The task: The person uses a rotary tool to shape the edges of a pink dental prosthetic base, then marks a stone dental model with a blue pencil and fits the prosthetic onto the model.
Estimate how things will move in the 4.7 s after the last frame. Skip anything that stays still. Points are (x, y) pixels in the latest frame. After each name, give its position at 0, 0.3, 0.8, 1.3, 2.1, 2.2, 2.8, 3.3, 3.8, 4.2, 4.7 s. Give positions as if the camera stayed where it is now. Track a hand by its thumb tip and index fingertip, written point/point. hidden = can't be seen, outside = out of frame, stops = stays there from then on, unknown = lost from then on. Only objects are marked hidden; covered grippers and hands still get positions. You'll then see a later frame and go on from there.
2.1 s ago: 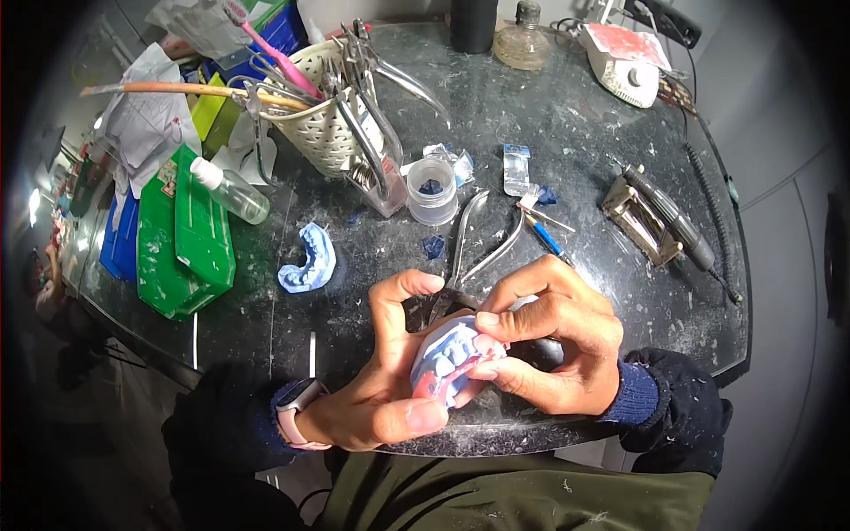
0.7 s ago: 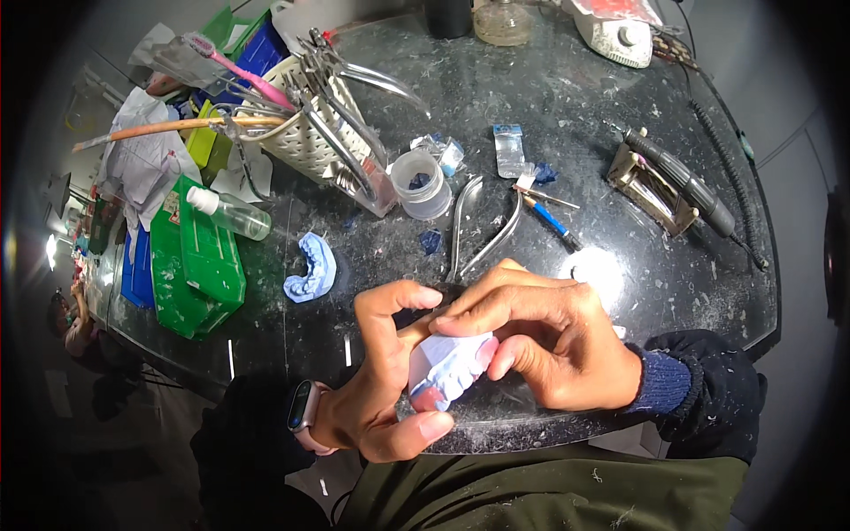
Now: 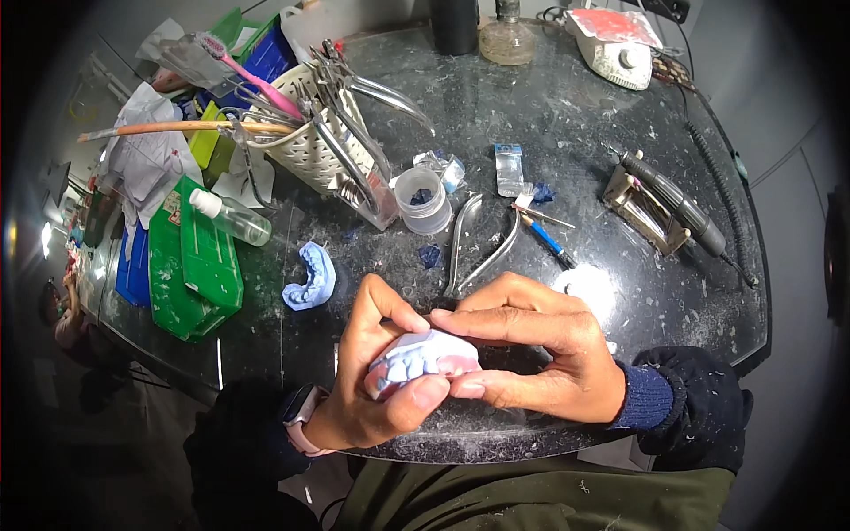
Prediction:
blue stone dental model with full base: (417, 360) (415, 366) (410, 380) (426, 363) (430, 349) (412, 343) (421, 356) (436, 382) (435, 392) (433, 384) (437, 374)
pink dental prosthetic base: (441, 368) (440, 374) (437, 385) (435, 348) (451, 336) (405, 345) (434, 355) (463, 382) (464, 393) (461, 386) (464, 375)
blue pencil: (546, 239) (546, 239) (546, 239) (546, 239) (546, 239) (546, 239) (563, 214) (537, 362) (535, 387) (534, 313) (552, 301)
left hand: (439, 374)/(405, 313) (433, 382)/(411, 330) (440, 391)/(411, 352) (397, 363)/(425, 277) (430, 400)/(457, 268) (413, 384)/(448, 264) (430, 384)/(469, 302) (458, 410)/(422, 344) (457, 413)/(425, 354) (462, 407)/(428, 350) (476, 406)/(434, 338)
right hand: (466, 385)/(444, 314) (469, 396)/(441, 329) (466, 402)/(444, 346) (470, 371)/(454, 318) (501, 314)/(499, 246) (544, 244)/(555, 218) (563, 239)/(563, 217) (480, 409)/(454, 338) (479, 423)/(452, 351) (532, 347)/(547, 295) (571, 305)/(541, 282)

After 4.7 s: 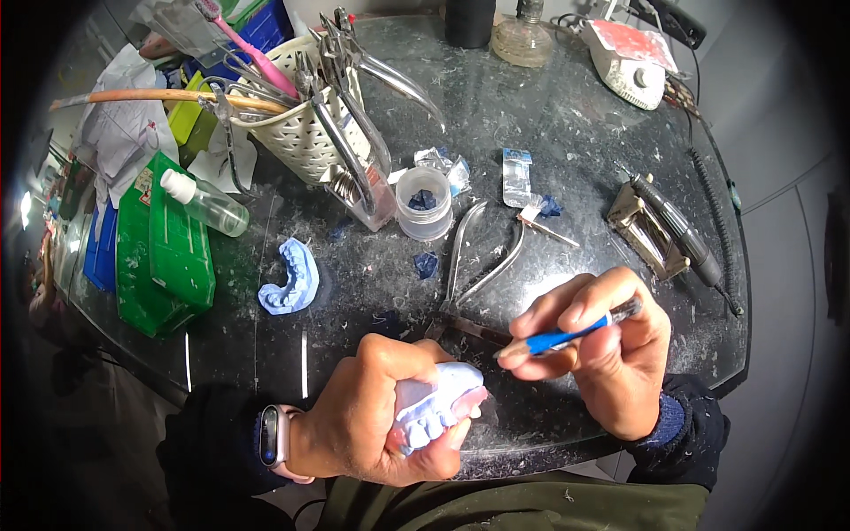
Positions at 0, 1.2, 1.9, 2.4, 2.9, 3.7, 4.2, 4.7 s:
blue stone dental model with full base: (434, 402) (435, 413) (417, 390) (420, 394) (418, 391) (420, 392) (422, 393) (426, 402)
pink dental prosthetic base: (465, 404) (464, 416) (440, 396) (445, 394) (444, 391) (445, 392) (447, 392) (453, 390)
blue pencil: (568, 333) (540, 426) (539, 423) (524, 423) (515, 427) (512, 426) (521, 422) (523, 334)
left hand: (475, 435)/(433, 364) (467, 441)/(433, 366) (445, 414)/(421, 350) (455, 433)/(410, 354) (442, 420)/(411, 352) (439, 424)/(404, 352) (453, 425)/(410, 352) (433, 441)/(428, 350)
right hand: (596, 345)/(561, 314) (509, 451)/(529, 420) (514, 440)/(533, 419) (498, 438)/(494, 411) (491, 441)/(497, 420) (490, 438)/(494, 417) (499, 442)/(493, 405) (496, 359)/(504, 310)

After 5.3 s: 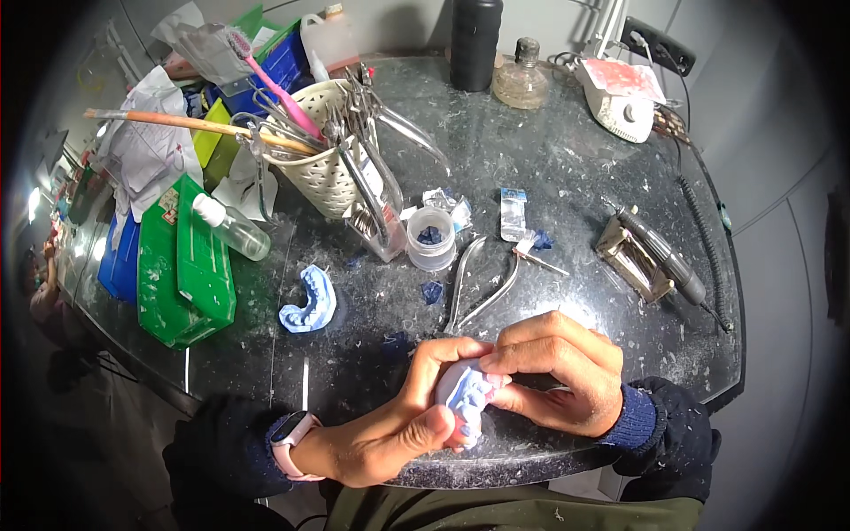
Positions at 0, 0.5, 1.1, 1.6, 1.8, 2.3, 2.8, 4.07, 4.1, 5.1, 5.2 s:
blue stone dental model with full base: (464, 397) (437, 362) (446, 398) (452, 403) (449, 383) (458, 358) stops
pink dental prosthetic base: (483, 396) (448, 350) (452, 385) (463, 392) (471, 367) (490, 384) (501, 381) (500, 382) (500, 383) (508, 382) (509, 386)
gray corded rotary handpiece: (663, 256) (663, 256) (663, 256) (663, 256) (663, 256) (663, 256) (636, 236) (544, 396) (544, 397) (550, 403) (552, 407)
left hand: (449, 411)/(466, 338) (456, 386)/(433, 319) (480, 454)/(451, 334) (486, 443)/(453, 332) (475, 414)/(455, 347) (478, 426)/(476, 372) (476, 429)/(464, 407) (474, 448)/(439, 429) (475, 450)/(438, 430) (474, 451)/(448, 440) (471, 455)/(446, 442)
right hand: (484, 392)/(489, 358) (491, 400)/(511, 333) (467, 422)/(479, 400) (492, 418)/(488, 398) (517, 380)/(516, 351) (512, 385)/(502, 355) (635, 250)/(639, 209) (478, 467)/(490, 373) (479, 469)/(491, 374) (483, 470)/(476, 354) (483, 473)/(477, 357)

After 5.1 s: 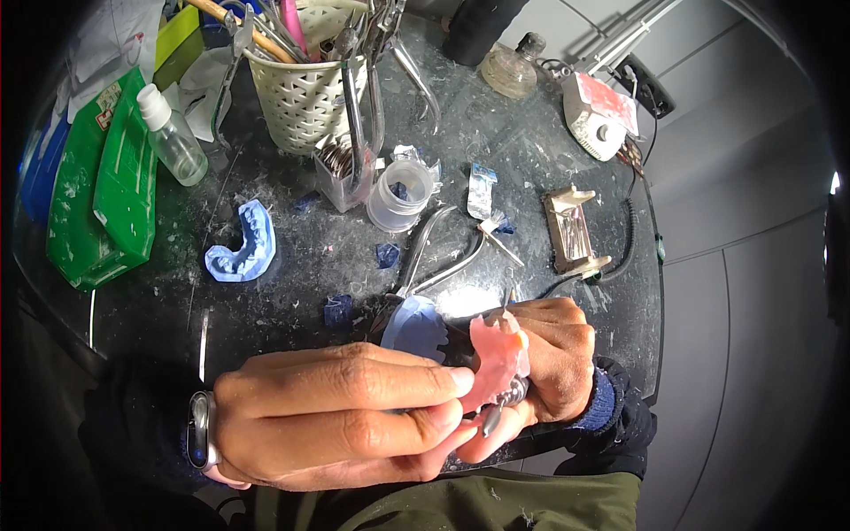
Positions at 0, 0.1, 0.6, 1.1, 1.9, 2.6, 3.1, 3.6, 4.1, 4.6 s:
pink dental prosthetic base: (495, 360) (496, 364) (498, 371) (497, 369) (476, 355) (477, 359) (481, 354) (484, 351) (417, 333) (405, 329)
gray corded rotary handpiece: (518, 385) (519, 389) (518, 392) (513, 393) (510, 376) (511, 386) (582, 389) (574, 383) (530, 353) (516, 352)
left hand: (448, 434)/(435, 424) (444, 439)/(433, 426) (443, 439)/(437, 424) (447, 444)/(434, 423) (445, 429)/(425, 418) (441, 432)/(428, 421) (445, 430)/(435, 429) (437, 359)/(456, 370) (444, 380)/(438, 357) (423, 382)/(428, 348)
right hand: (450, 455)/(453, 327) (450, 458)/(455, 330) (450, 461)/(466, 355) (446, 459)/(472, 358) (443, 449)/(471, 346) (433, 446)/(474, 354) (495, 388)/(507, 365) (512, 380)/(482, 352) (444, 400)/(540, 346) (433, 383)/(543, 348)

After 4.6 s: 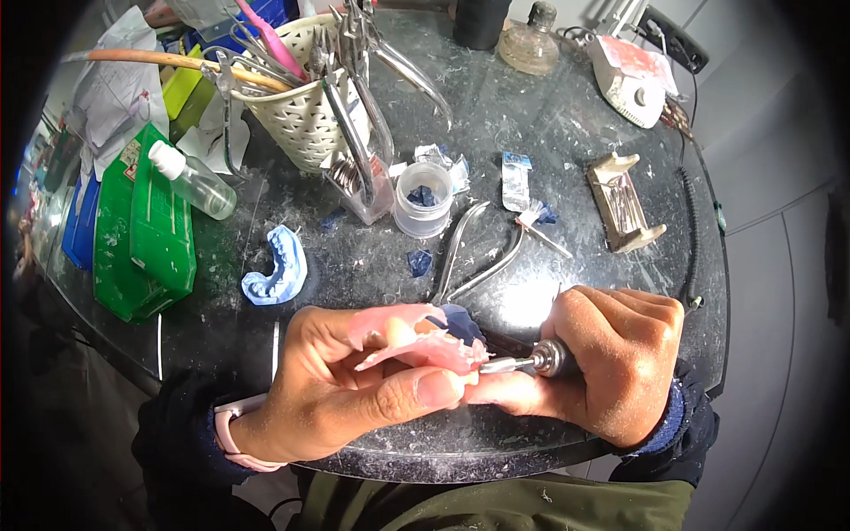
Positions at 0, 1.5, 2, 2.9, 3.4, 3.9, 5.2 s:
pink dental prosthetic base: (422, 344) (418, 340) (414, 333) (448, 323) (416, 399) (486, 395) (471, 360)
gray corded rotary handpiece: (558, 357) (551, 366) (550, 364) (605, 371) (607, 383) (630, 376) (530, 384)
left hand: (442, 398)/(447, 362) (439, 386)/(452, 356) (437, 384)/(443, 356) (430, 391)/(457, 359) (452, 429)/(452, 390) (444, 451)/(471, 392) (448, 415)/(451, 378)
right hand: (465, 394)/(583, 354) (462, 400)/(579, 356) (463, 401)/(579, 357) (486, 394)/(492, 344) (487, 422)/(492, 373) (510, 407)/(519, 351) (449, 424)/(537, 376)

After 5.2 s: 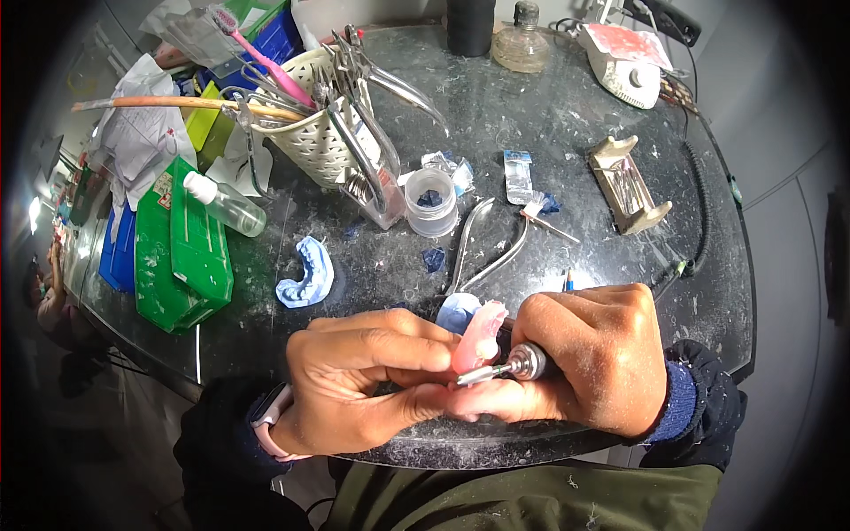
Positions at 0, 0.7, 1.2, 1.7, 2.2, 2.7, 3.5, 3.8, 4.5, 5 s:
pink dental prosthetic base: (477, 340) (473, 340) (471, 338) (469, 340) (470, 334) (483, 390) (437, 395) (436, 390) (445, 408) (443, 415)
gray corded rotary handpiece: (534, 360) (535, 361) (534, 360) (533, 361) (535, 351) (605, 346) (516, 382) (511, 385) (511, 403) (511, 404)
left hand: (460, 393)/(458, 356) (462, 386)/(453, 356) (461, 387)/(443, 352) (462, 387)/(446, 355) (464, 381)/(444, 353) (442, 408)/(466, 378) (437, 390)/(458, 356) (436, 389)/(451, 354) (447, 397)/(461, 376) (452, 409)/(459, 395)
right hand: (459, 401)/(542, 352) (459, 383)/(556, 349) (459, 379)/(554, 350) (463, 380)/(559, 348) (463, 373)/(561, 342) (530, 359)/(494, 330) (462, 407)/(535, 357) (455, 411)/(531, 361) (459, 425)/(532, 366) (457, 426)/(538, 369)

